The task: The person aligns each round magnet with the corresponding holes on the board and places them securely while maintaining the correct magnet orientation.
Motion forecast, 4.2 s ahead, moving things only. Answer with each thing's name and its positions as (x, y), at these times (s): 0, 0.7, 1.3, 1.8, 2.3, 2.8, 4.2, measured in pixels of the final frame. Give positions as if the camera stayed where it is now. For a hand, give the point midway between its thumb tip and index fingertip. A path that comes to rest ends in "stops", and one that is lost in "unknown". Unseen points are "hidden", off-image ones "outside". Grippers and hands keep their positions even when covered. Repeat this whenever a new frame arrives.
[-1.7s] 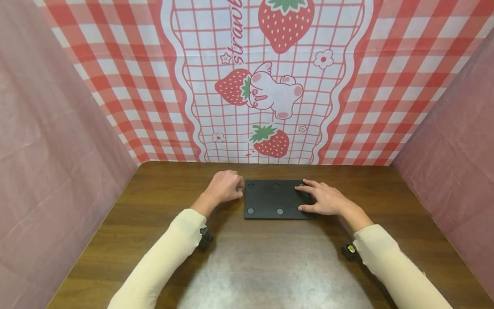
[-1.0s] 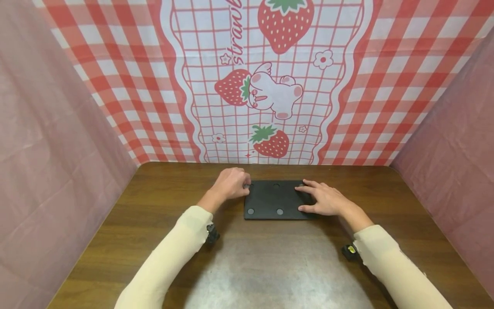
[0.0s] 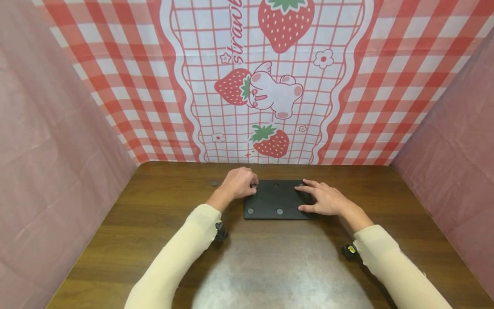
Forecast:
small round gray magnet: (253, 186) (260, 185) (266, 184) (270, 184) (274, 184) (275, 183) hidden
left hand: (260, 186) (267, 185) (273, 184) (277, 184) (280, 184) stops

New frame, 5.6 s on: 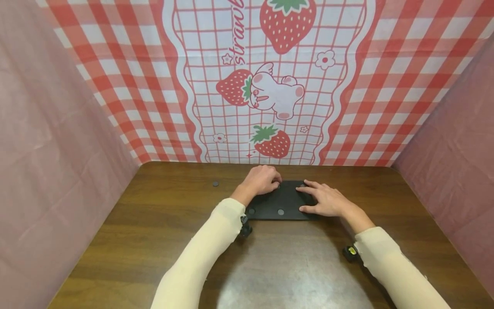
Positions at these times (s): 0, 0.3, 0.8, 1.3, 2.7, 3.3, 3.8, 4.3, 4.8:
left hand: (284, 182) (281, 182) (272, 180) (265, 178) (243, 175) (233, 176) (227, 177) (225, 181) (224, 184)

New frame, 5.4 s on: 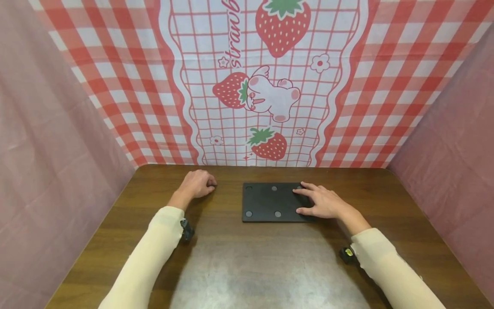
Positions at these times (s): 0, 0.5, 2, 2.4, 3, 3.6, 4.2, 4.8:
small round gray magnet: (212, 185) (212, 186) (215, 183) (218, 183) (223, 183) (230, 183) (236, 183) (243, 184)
left hand: (220, 186) (220, 186) (223, 184) (225, 184) (230, 183) (236, 182) (242, 183) (251, 184)

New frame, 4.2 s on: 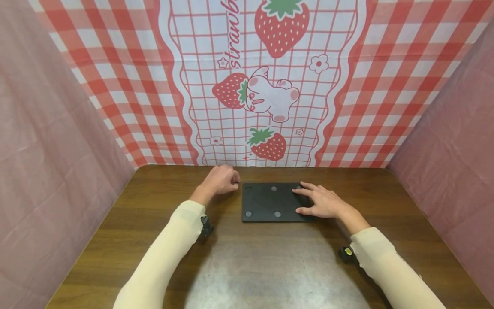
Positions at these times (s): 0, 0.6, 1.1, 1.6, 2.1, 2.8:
small round gray magnet: (235, 183) (243, 184) (247, 185) stops
left hand: (242, 183) (250, 184) (255, 186) stops

